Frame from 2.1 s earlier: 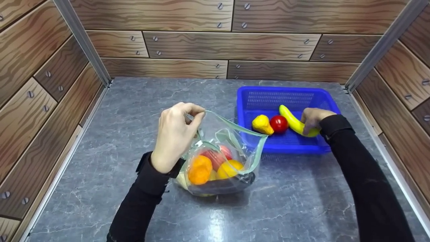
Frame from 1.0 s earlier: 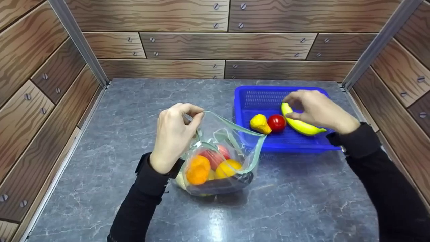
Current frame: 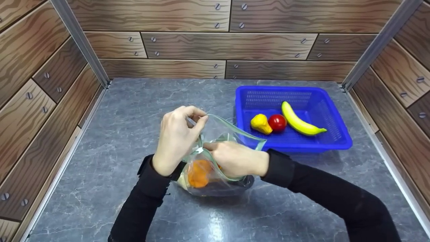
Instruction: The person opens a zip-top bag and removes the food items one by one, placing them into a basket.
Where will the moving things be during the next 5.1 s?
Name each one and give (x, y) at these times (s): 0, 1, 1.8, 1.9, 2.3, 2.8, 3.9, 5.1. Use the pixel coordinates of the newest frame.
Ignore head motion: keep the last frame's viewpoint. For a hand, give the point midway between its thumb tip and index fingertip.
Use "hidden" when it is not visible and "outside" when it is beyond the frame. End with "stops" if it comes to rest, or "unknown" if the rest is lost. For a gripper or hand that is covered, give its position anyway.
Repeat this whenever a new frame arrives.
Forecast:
small orange tangerine: (199, 173) (194, 163) (246, 146) (256, 142) (273, 104) (261, 102) (255, 110) (264, 110)
right hand: (212, 167) (199, 166) (246, 154) (255, 149) (270, 111) (261, 107) (256, 110) (229, 157)

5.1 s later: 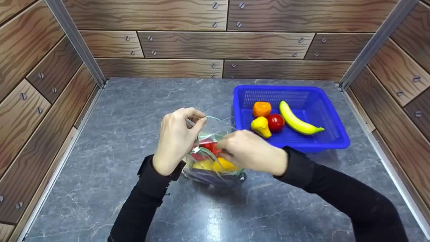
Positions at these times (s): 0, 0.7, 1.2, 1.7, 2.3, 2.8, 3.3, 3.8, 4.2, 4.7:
dark purple eggplant: (214, 177) (215, 182) (209, 178) (209, 159) (224, 154) (276, 134) (277, 127) (279, 139) stops
right hand: (227, 158) (209, 183) (211, 178) (208, 159) (230, 158) (279, 141) (278, 132) (276, 139) (275, 139) (264, 133)

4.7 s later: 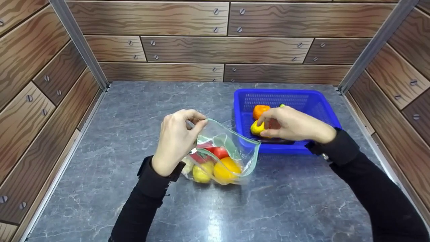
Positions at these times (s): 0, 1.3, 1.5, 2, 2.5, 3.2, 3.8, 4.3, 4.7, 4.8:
red bell pepper: (203, 153) (201, 156) (201, 155) (202, 153) (203, 150) (258, 136) (292, 116) (295, 123) (294, 128) (294, 128)
right hand: (264, 135) (205, 152) (210, 146) (204, 142) (207, 153) (260, 143) (290, 121) (294, 125) (292, 130) (291, 130)

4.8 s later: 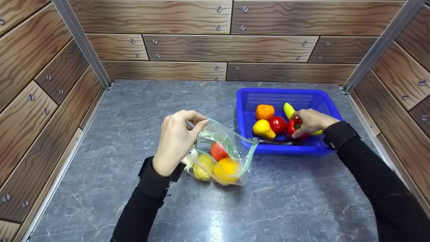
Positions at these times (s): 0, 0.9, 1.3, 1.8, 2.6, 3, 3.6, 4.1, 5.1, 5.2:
large yellow-orange orange: (227, 171) (227, 171) (227, 171) (226, 175) (223, 173) (232, 165) (267, 134) (262, 108) (253, 110) (253, 111)
left hand: (214, 125) (217, 125) (219, 125) (220, 129) (222, 130) (219, 128) (217, 126) stops
right hand: (295, 131) (260, 135) (230, 167) (228, 175) (222, 169) (234, 168) (268, 139) (264, 109) (255, 113) (255, 114)

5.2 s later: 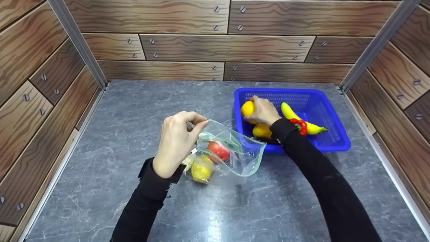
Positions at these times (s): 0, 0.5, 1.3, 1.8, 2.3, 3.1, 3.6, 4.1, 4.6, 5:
pinkish-red apple: (218, 151) (218, 151) (218, 151) (218, 151) (217, 147) (216, 142) (214, 142) (215, 149) (246, 149) (270, 118)
right hand: (253, 114) (259, 115) (239, 128) (217, 154) (210, 152) (217, 142) (215, 140) (216, 152) (242, 153) (265, 123)

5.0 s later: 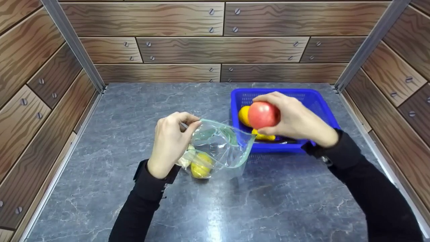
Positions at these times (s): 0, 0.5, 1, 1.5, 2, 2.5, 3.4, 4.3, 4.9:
pinkish-red apple: (263, 116) (252, 120) (248, 124) (248, 129) stops
yellow lemon: (202, 165) (202, 165) (202, 165) (202, 165) (202, 165) (202, 165) (198, 170) (207, 160) (261, 136)
right hand: (260, 122) (253, 125) (249, 130) (249, 133) (255, 125) (237, 138) (201, 169) (211, 159) (258, 143)

